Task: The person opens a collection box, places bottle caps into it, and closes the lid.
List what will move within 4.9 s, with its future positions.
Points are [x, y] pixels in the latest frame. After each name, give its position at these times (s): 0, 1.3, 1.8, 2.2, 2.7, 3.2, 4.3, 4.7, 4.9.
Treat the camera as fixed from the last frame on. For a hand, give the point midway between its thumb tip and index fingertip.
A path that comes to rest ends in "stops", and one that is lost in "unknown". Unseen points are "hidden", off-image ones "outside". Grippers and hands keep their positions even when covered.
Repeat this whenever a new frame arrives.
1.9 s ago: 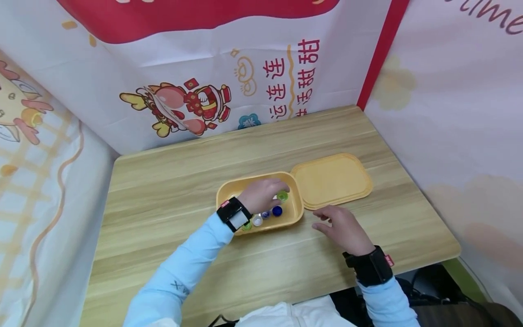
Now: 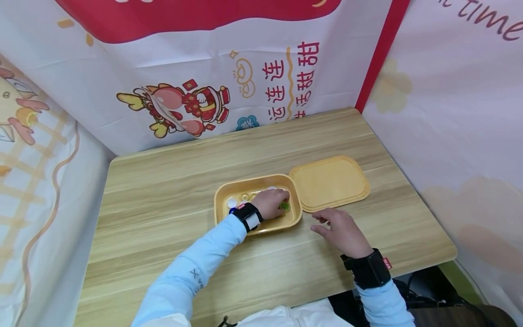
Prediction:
yellow plastic box lid: [329, 183] [329, 183] [329, 183] [329, 183] [328, 182] [330, 181] [312, 158] [313, 154] [316, 143]
left hand: [282, 207] [231, 218] [221, 229] [220, 231] stops
right hand: [307, 222] [308, 208] [317, 205] [311, 213] [312, 214] [317, 208] [328, 170] [336, 157] [343, 151]

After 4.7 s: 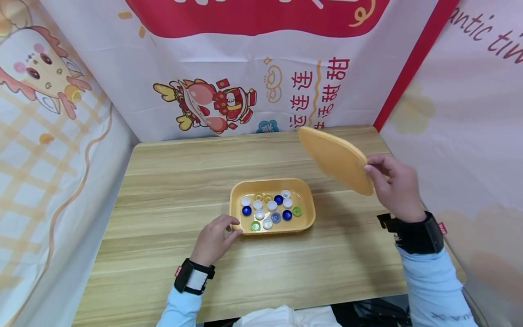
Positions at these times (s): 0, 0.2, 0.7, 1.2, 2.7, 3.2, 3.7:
yellow plastic box lid: [337, 161] [341, 151] [324, 157] [299, 178] [273, 200] stops
left hand: [238, 227] [238, 228] [239, 222] [242, 214] [234, 220] stops
right hand: [361, 165] [369, 160] [355, 175] [326, 198] [295, 224] [293, 227] [295, 230]

